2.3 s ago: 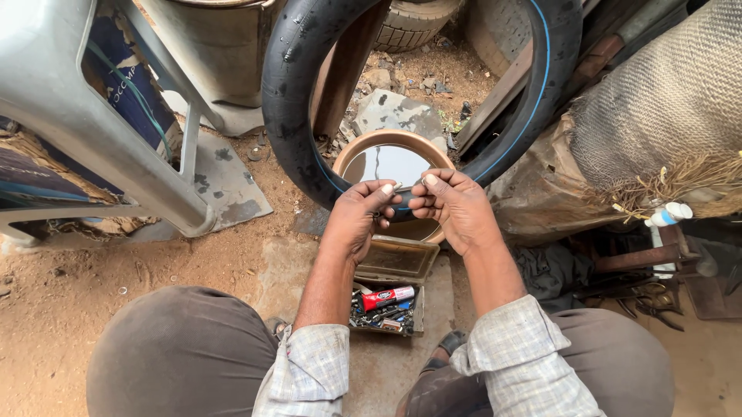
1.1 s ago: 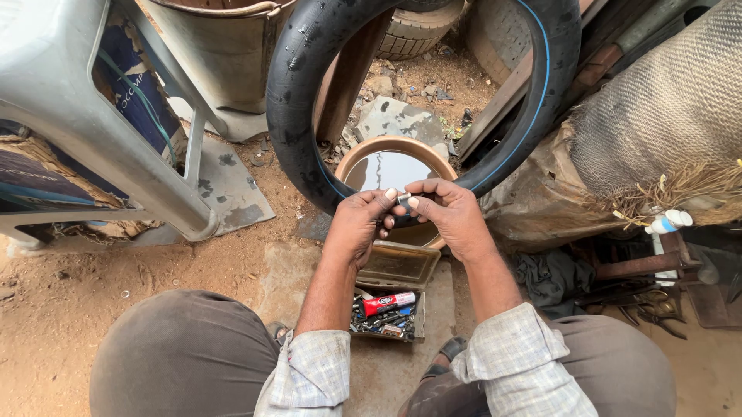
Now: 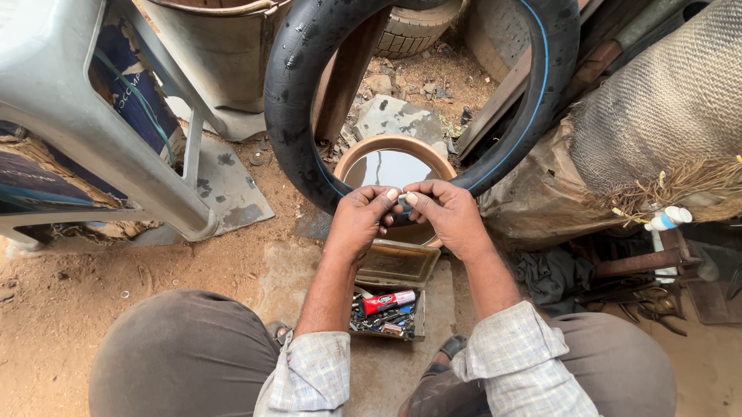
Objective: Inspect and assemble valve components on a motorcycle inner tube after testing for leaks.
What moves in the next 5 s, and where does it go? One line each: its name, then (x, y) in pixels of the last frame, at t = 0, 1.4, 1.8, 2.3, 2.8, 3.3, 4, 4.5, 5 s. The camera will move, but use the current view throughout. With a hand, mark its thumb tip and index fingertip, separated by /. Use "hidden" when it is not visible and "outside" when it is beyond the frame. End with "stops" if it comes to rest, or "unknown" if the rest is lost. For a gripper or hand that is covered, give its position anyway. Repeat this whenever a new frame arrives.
left hand: (394, 192)/(399, 194) (393, 189)/(398, 207) (393, 187)/(398, 208) (388, 184)/(393, 214) (390, 183)/(394, 213) (388, 184)/(393, 214) (389, 183)/(394, 213) (392, 184)/(396, 209) (395, 190)/(394, 207)

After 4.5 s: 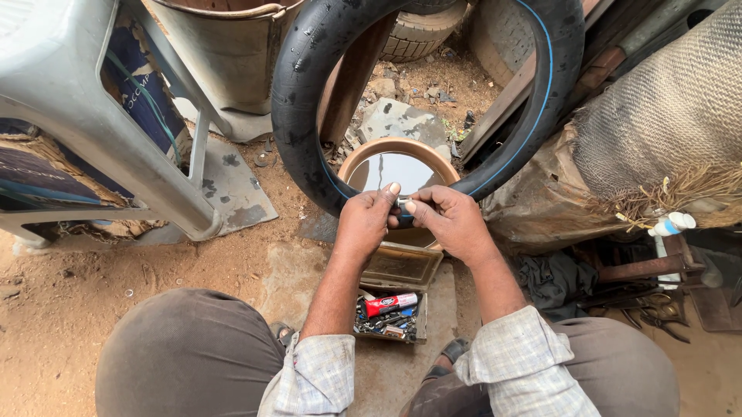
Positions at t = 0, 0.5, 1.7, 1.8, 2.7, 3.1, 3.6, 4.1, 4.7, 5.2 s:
left hand: (396, 186)/(399, 211) (398, 191)/(397, 209) (392, 188)/(393, 205) (391, 190)/(393, 207) (389, 189)/(392, 205) (396, 190)/(399, 206) (396, 194)/(391, 188) (392, 187)/(385, 187) (388, 183)/(379, 180) (391, 184)/(380, 181)
right hand: (411, 207)/(410, 202) (411, 200)/(411, 204) (425, 212)/(409, 187) (430, 214)/(412, 195) (418, 215)/(408, 192) (407, 208)/(405, 190) (415, 211)/(409, 179) (421, 216)/(405, 179) (415, 205)/(405, 176) (417, 203)/(407, 171)

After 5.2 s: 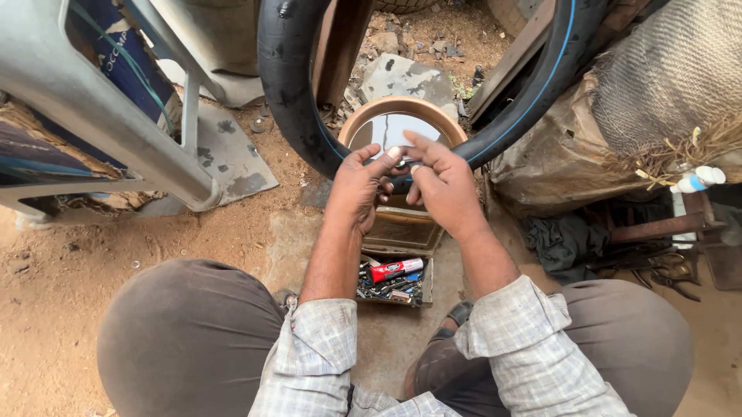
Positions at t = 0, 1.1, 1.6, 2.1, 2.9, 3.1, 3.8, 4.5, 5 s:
small cylindrical metal valve tool: (400, 162) (395, 163) (394, 162) (405, 152) (415, 154) stops
left hand: (394, 149)/(382, 147) (388, 148)/(377, 146) (389, 146)/(373, 144) (418, 160)/(382, 112) (422, 167)/(402, 114) (422, 168)/(404, 117) (424, 172)/(412, 119) (420, 171)/(408, 117) (420, 170)/(405, 117)
right hand: (421, 169)/(410, 134) (418, 165)/(412, 128) (420, 167)/(412, 136) (431, 149)/(418, 155) (430, 154)/(413, 160) (429, 155)/(416, 159) stops

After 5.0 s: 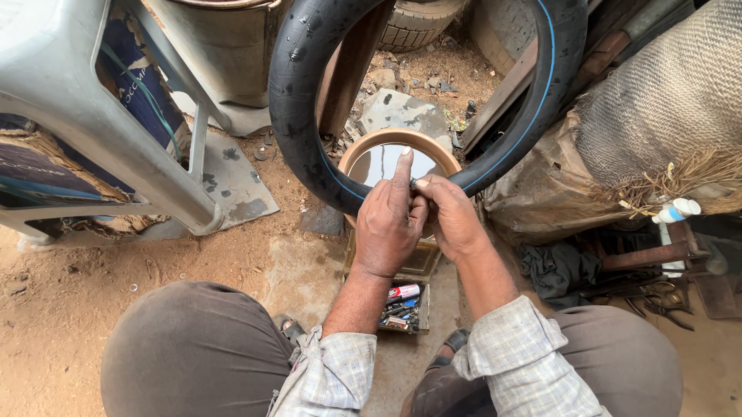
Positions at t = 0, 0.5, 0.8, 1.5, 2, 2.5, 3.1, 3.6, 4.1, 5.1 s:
small cylindrical metal valve tool: (414, 184) (412, 184) (409, 189) (336, 176) hidden hidden hidden hidden hidden hidden
left hand: (417, 195)/(404, 148) (416, 196)/(403, 150) (413, 198)/(398, 149) (347, 168)/(342, 162) (343, 175)/(348, 181) (348, 180)/(351, 185) (389, 170)/(390, 186) (395, 173)/(395, 186) (398, 174)/(396, 183) (402, 177)/(402, 184)
right hand: (422, 183)/(413, 190) (422, 184)/(413, 192) (421, 185)/(413, 192) (396, 223)/(390, 231) (369, 297)/(359, 288) (362, 300)/(364, 294) (409, 192)/(416, 184) (412, 192)/(415, 178) (417, 182)/(408, 194) (420, 183)/(409, 197)

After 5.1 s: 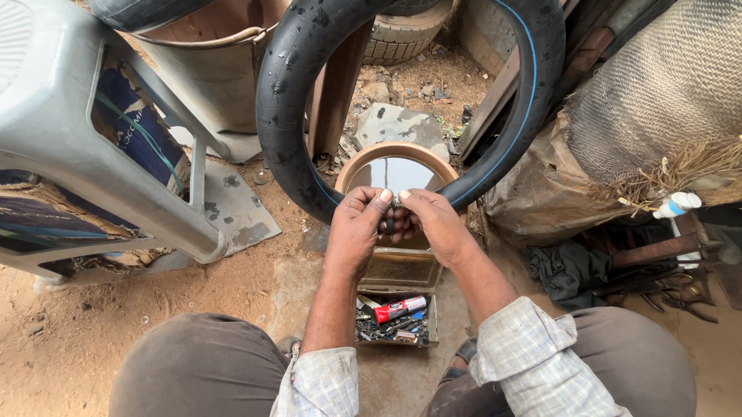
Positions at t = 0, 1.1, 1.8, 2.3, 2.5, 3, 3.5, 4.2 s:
left hand: (387, 193)/(389, 199) (388, 195)/(388, 201) (389, 197)/(389, 201) (380, 191)/(382, 203) (381, 192)/(382, 202) (385, 199)/(387, 196) (386, 199)/(388, 189) (364, 196)/(374, 185)
right hand: (406, 196)/(396, 211) (406, 197)/(400, 212) (404, 196)/(402, 217) (396, 205)/(396, 197) (394, 206)/(395, 198) (396, 205)/(397, 202) (398, 203)/(398, 194) (406, 202)/(399, 192)

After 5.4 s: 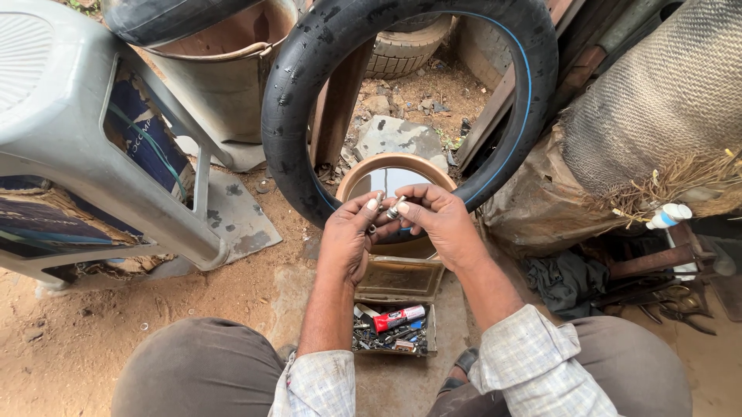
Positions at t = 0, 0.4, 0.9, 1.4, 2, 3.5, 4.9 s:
left hand: (372, 200)/(382, 193) (380, 203)/(395, 199) stops

